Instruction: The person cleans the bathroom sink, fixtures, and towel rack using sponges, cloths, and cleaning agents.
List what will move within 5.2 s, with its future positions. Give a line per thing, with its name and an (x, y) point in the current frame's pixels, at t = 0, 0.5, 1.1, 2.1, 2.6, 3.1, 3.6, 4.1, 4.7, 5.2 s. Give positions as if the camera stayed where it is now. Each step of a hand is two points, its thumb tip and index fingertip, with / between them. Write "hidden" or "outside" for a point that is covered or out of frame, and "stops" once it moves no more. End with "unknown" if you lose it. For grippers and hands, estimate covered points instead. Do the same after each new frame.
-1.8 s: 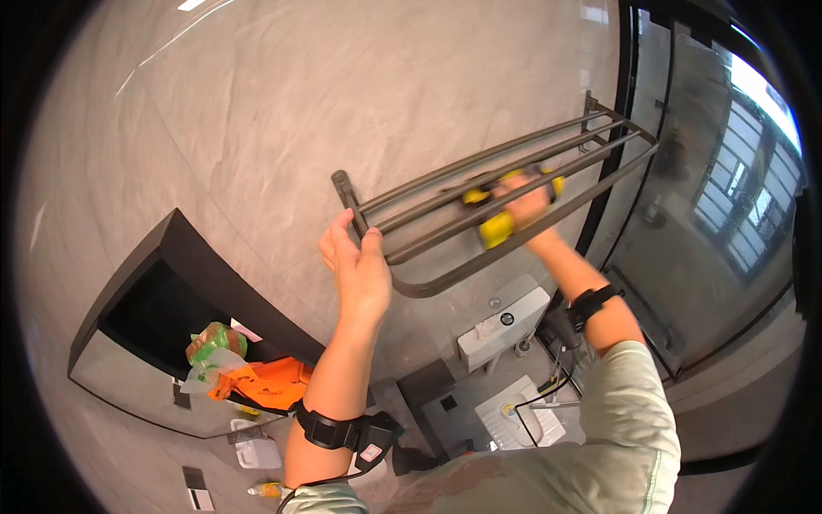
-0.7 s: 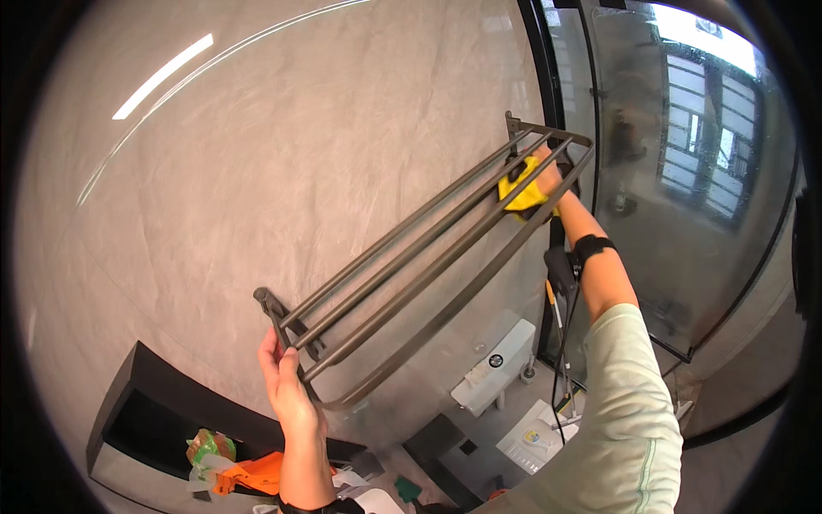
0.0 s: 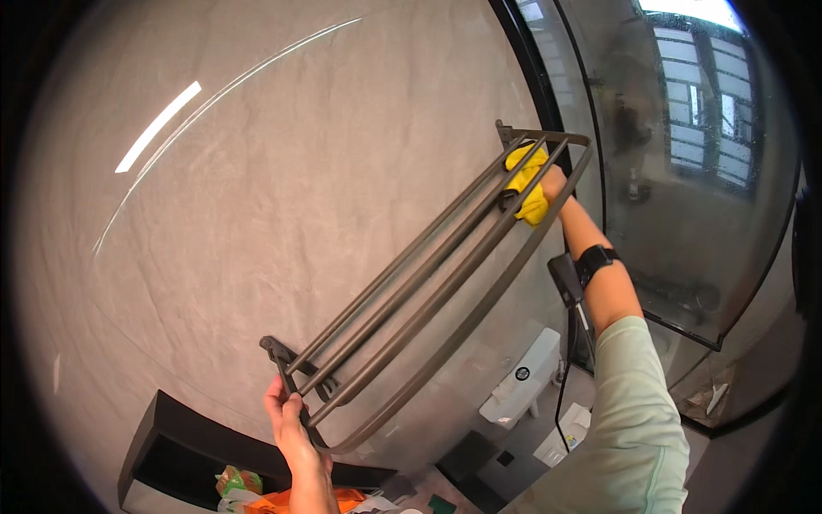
yellow and gray cleaning cloth: (525, 182) (360, 363) (465, 313) (488, 261) (509, 240) (461, 351) (531, 229) (414, 420) (449, 352) (500, 347)
left hand: (291, 399)/(283, 379) (293, 381)/(287, 361) outside (274, 397)/(228, 365) (278, 410)/(221, 378) (278, 407)/(224, 381) (287, 413)/(212, 383) (291, 404)/(216, 374) (295, 406)/(219, 379) (301, 403)/(225, 375)
right hand: (527, 171)/(528, 172) (380, 354)/(380, 337) (447, 298)/(474, 277) (442, 276)/(471, 257) (484, 253)/(500, 226) (432, 344)/(462, 329) (506, 227)/(535, 213) (403, 413)/(432, 408) (429, 355)/(447, 354) (481, 342)/(485, 342)

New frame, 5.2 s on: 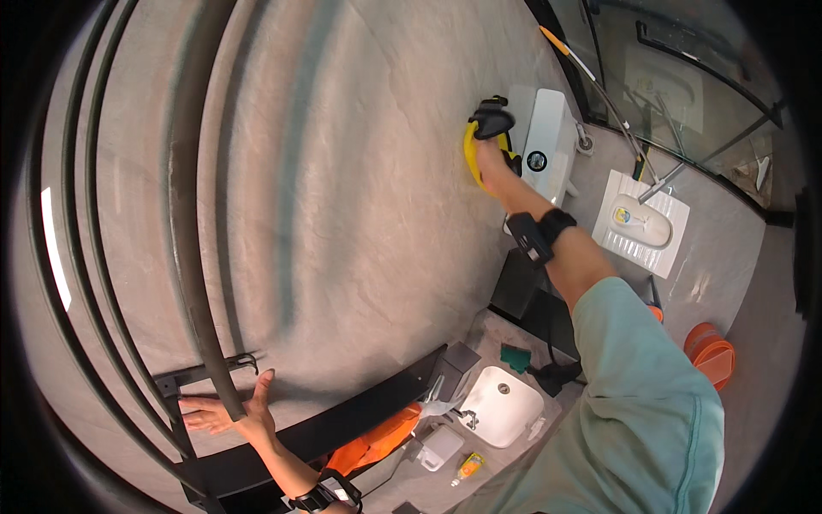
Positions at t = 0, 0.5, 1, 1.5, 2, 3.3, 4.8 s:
yellow and gray cleaning cloth: (489, 137) (452, 187) (451, 173) (438, 302) (454, 271) (508, 60) outside
left hand: (270, 373)/(193, 405) (266, 371)/(188, 401) (266, 370)/(184, 402) (255, 379)/(173, 400) (249, 376)/(172, 399) (256, 385)/(185, 407) (166, 482)/(158, 405)
right hand: (458, 143)/(467, 139) (433, 196)/(457, 168) (413, 191)/(432, 182) (422, 320)/(432, 288) (437, 273)/(465, 252) (488, 47)/(484, 47) outside

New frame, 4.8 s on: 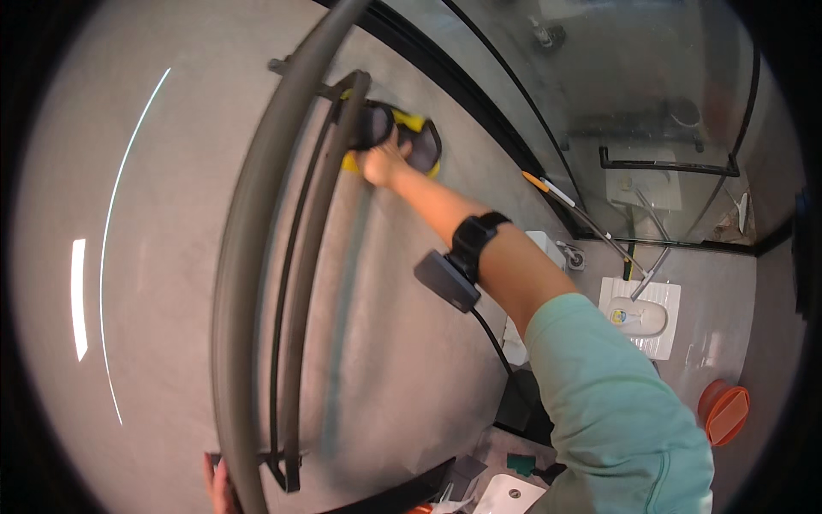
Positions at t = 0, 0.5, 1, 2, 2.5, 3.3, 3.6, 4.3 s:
yellow and gray cleaning cloth: (389, 134) (476, 138) (506, 241) (529, 191) (513, 228) (337, 471) (480, 344) (519, 459)
right hand: (347, 158)/(350, 121) (464, 145)/(468, 134) (493, 239)/(492, 237) (511, 188)/(515, 179) (501, 238)/(505, 225) (343, 500)/(307, 474) (452, 345)/(453, 342) (527, 444)/(484, 444)

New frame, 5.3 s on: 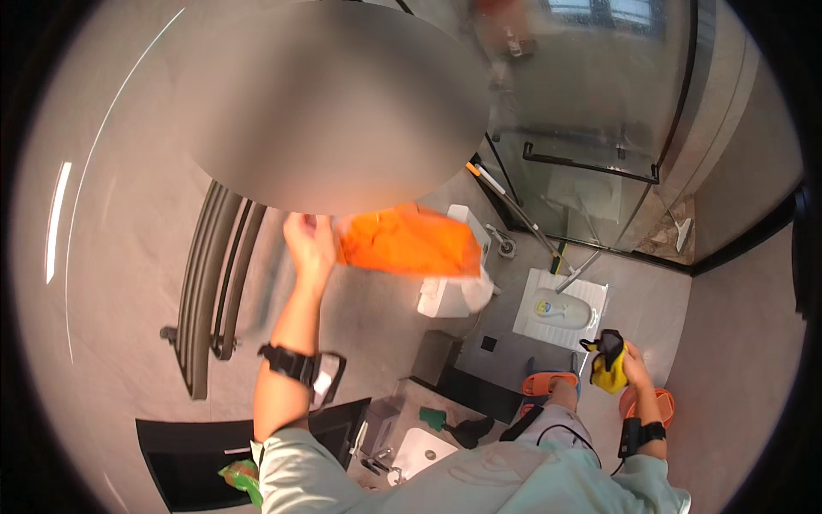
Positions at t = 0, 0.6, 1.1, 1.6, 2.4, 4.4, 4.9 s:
yellow and gray cleaning cloth: (608, 361) (629, 425) (625, 416) (615, 429) (618, 403) (424, 281) (407, 145)
orange hanging tissue pack: (405, 243) (389, 129) (388, 147) (378, 139) (387, 138) (386, 128) (391, 103)
left hand: (327, 196)/(327, 197) (329, 74)/(324, 78) (324, 81)/(319, 84) (319, 81)/(313, 81) (363, 132)/(346, 114) (511, 506)/(507, 502) (457, 499)/(451, 490)
right hand: (618, 347)/(611, 344) (646, 408)/(639, 408) (571, 363)/(563, 363) (627, 410)/(623, 409) (621, 379)/(610, 377) (379, 244)/(400, 245) (379, 121)/(385, 111)

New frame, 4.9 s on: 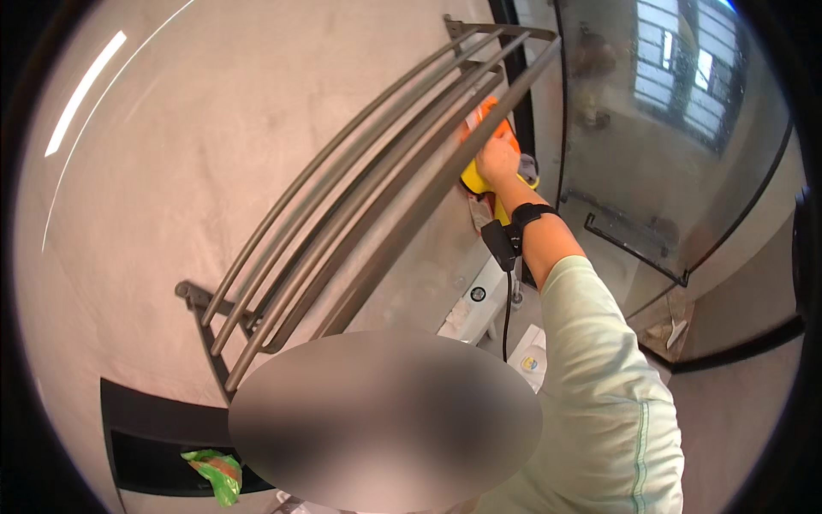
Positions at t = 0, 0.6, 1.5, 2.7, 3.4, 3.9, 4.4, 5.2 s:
yellow and gray cleaning cloth: (498, 180) (478, 292) (370, 400) (505, 364) (539, 364) (410, 208) (434, 300) (504, 160)
orange hanging tissue pack: (491, 131) (466, 224) (324, 359) (343, 357) (347, 352) (350, 358) stops
left hand: outside (395, 414)/(375, 393) (262, 366)/(269, 360) (278, 349)/(281, 348) (273, 351)/(262, 348) (142, 295)/(117, 278) (158, 317)/(127, 292) (159, 313)/(129, 287)
right hand: (483, 145)/(489, 138) (470, 237)/(467, 227) (331, 376)/(335, 343) (523, 321)/(512, 326) (572, 331)/(553, 334) (438, 198)/(414, 191) (407, 300)/(408, 298) (478, 146)/(488, 139)

